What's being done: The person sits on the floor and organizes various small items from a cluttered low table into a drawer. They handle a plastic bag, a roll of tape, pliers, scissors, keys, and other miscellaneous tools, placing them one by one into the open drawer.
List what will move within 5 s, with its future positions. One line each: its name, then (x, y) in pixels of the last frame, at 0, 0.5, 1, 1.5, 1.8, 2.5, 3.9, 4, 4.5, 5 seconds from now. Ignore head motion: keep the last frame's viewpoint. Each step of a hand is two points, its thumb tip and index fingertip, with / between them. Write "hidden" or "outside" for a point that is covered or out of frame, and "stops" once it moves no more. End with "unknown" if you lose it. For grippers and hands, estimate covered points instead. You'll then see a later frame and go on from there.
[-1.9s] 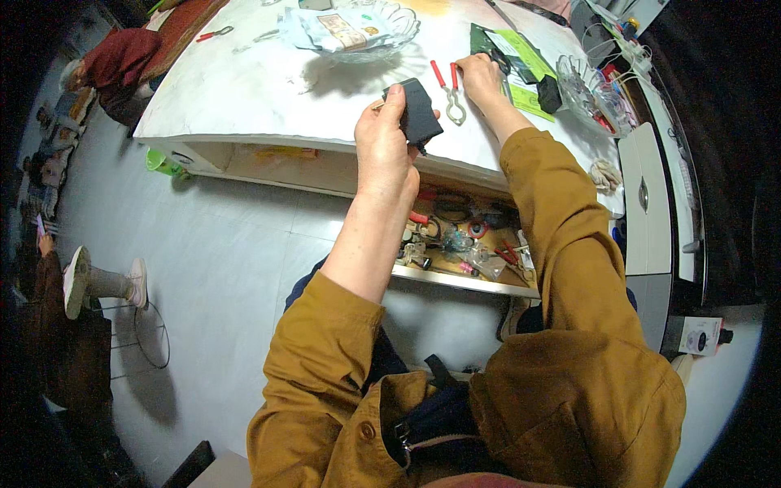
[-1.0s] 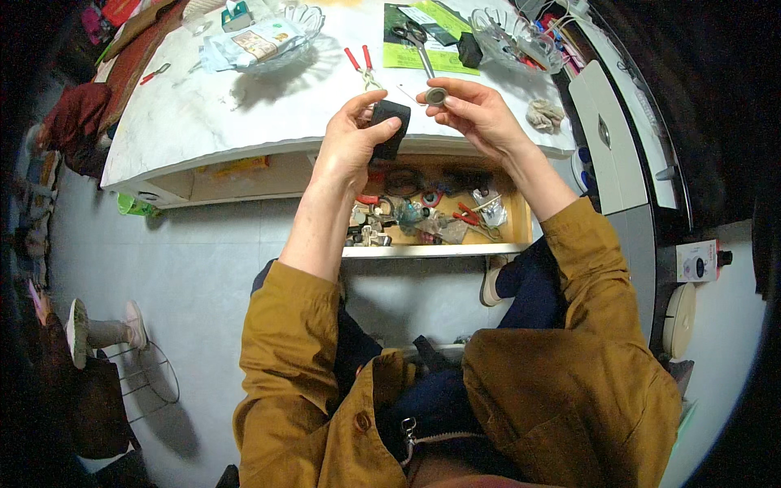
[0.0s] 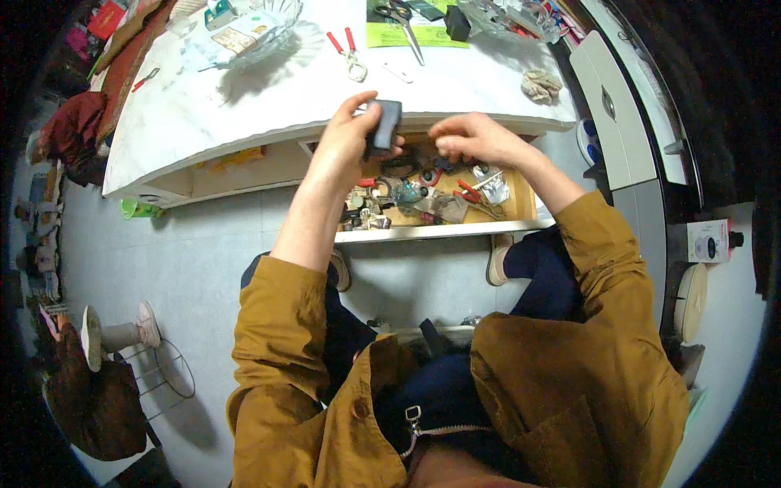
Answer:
dark gray rectangular block: (384, 126) (428, 171) (422, 183) (422, 183) (422, 183) hidden hidden hidden hidden hidden
red-handled metal pliers: (349, 56) (349, 56) (349, 56) (346, 53) (325, 83) (416, 176) (440, 198) stops
small thin metal tool: (397, 73) (397, 73) (397, 73) (397, 73) (397, 73) (397, 73) (389, 73) (378, 76) hidden hidden
left hand: (376, 104)/(377, 95) (406, 152)/(394, 105) (391, 134)/(381, 111) (379, 123)/(373, 106) (338, 115)/(330, 98) (394, 164)/(388, 153) (381, 175)/(375, 156) (372, 167)/(366, 151) (355, 141)/(346, 125) (362, 150)/(352, 138)
right hand: (442, 145)/(435, 136) (437, 162)/(431, 152) (403, 137)/(402, 134) (356, 71)/(363, 62) (358, 88)/(358, 92) (443, 174)/(441, 176) (400, 74)/(406, 71) (392, 76)/(395, 74) (393, 205)/(390, 199) (422, 55)/(426, 50)

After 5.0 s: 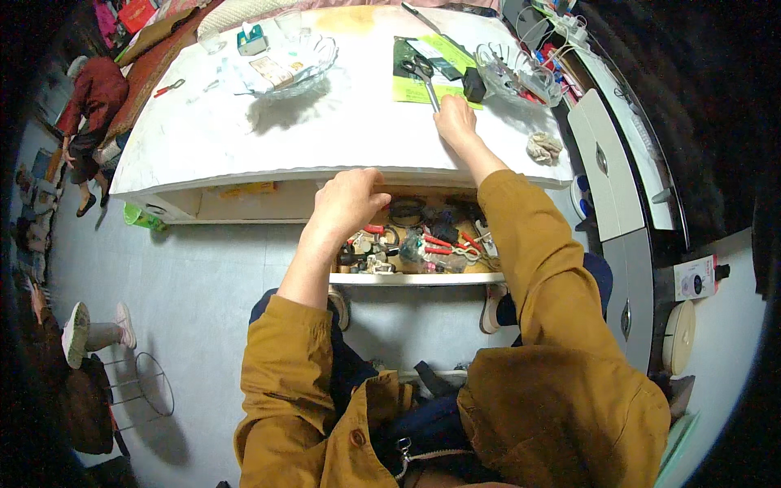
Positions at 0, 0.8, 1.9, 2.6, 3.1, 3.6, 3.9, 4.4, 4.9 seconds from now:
black-handled scissors: (425, 78) (414, 164) (428, 217) stops
crumpled beige rag: (543, 148) (543, 148) (543, 148) (382, 124) (513, 138) (380, 63) (371, 99) (410, 124) (399, 60)
left hand: (386, 198)/(376, 186) (367, 166)/(354, 134) (369, 186)/(362, 158) (378, 194)/(370, 167) (358, 197)/(354, 170) (347, 183)/(344, 157) (333, 173)/(331, 150) (338, 183)/(332, 162) (336, 178)/(323, 165)
right hand: (440, 113)/(443, 109) (485, 196)/(478, 196) (508, 162)/(509, 169) (382, 140)/(382, 131) (503, 146)/(503, 137) (386, 74)/(379, 64) (375, 114)/(374, 103) (424, 123)/(412, 116) (397, 71)/(388, 64)

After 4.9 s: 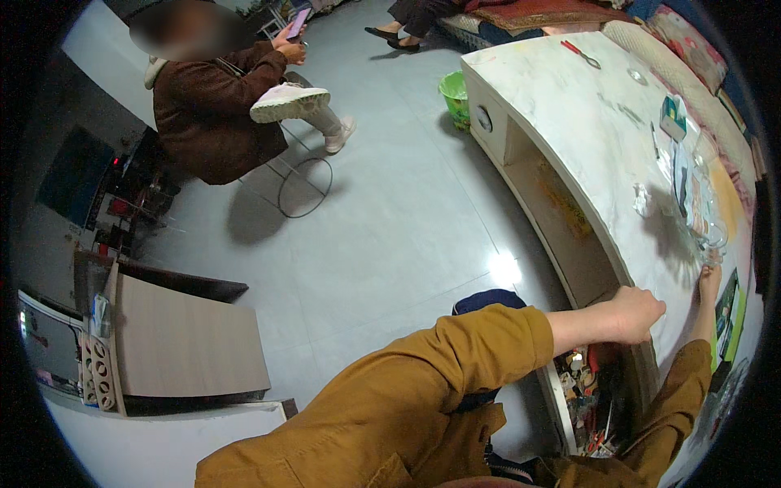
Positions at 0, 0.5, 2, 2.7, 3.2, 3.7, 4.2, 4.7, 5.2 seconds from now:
crumpled beige rag: (711, 260) (678, 280) (690, 440) (697, 433) (686, 449) (686, 446) (685, 449) (685, 455) (679, 463)
wooden drawer with white front: (592, 396) (592, 396) (592, 396) (592, 396) (592, 396) (592, 396) (596, 402) (620, 405) (604, 411)
left hand: (639, 337)/(643, 313) (643, 355)/(656, 327) (638, 296)/(646, 279) (641, 334)/(653, 317) (638, 334)/(650, 314) (557, 429)/(564, 419) (556, 431)/(557, 418) (603, 404)/(615, 394) (563, 418)/(573, 413)
right hand: (703, 265)/(704, 250) (674, 295)/(677, 281) (678, 440)/(686, 433) (685, 434)/(695, 424) (679, 449)/(686, 442) (677, 447)/(686, 440) (675, 449)/(684, 441) (675, 450)/(685, 442) (705, 367)/(721, 358)

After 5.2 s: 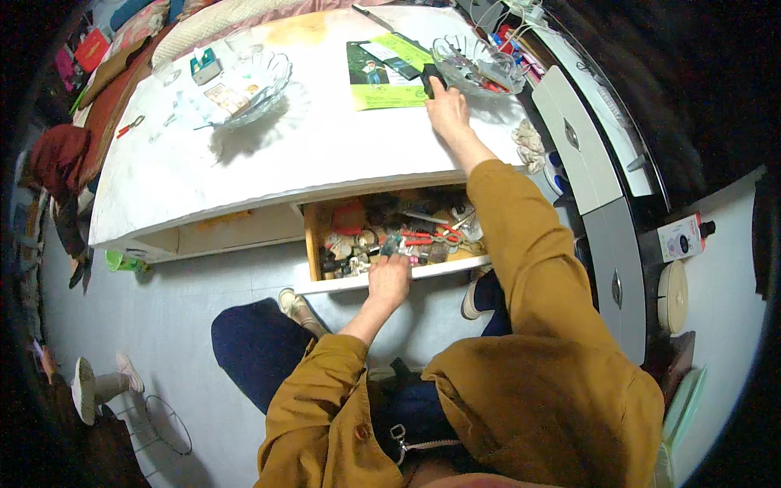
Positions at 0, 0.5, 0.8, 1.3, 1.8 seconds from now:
wooden drawer with white front: (403, 238) (402, 255) stops
black plastic device: (433, 79) (415, 80) (396, 146) (398, 206) (392, 215)
left hand: (403, 278)/(402, 267) (405, 287)/(404, 262) (358, 221)/(337, 177) (386, 224)/(374, 173) (386, 199)/(378, 175)
right hand: (429, 102)/(432, 79) (427, 86)/(431, 78) (420, 138)/(402, 143) (419, 210)/(410, 186) (402, 234)/(397, 197)

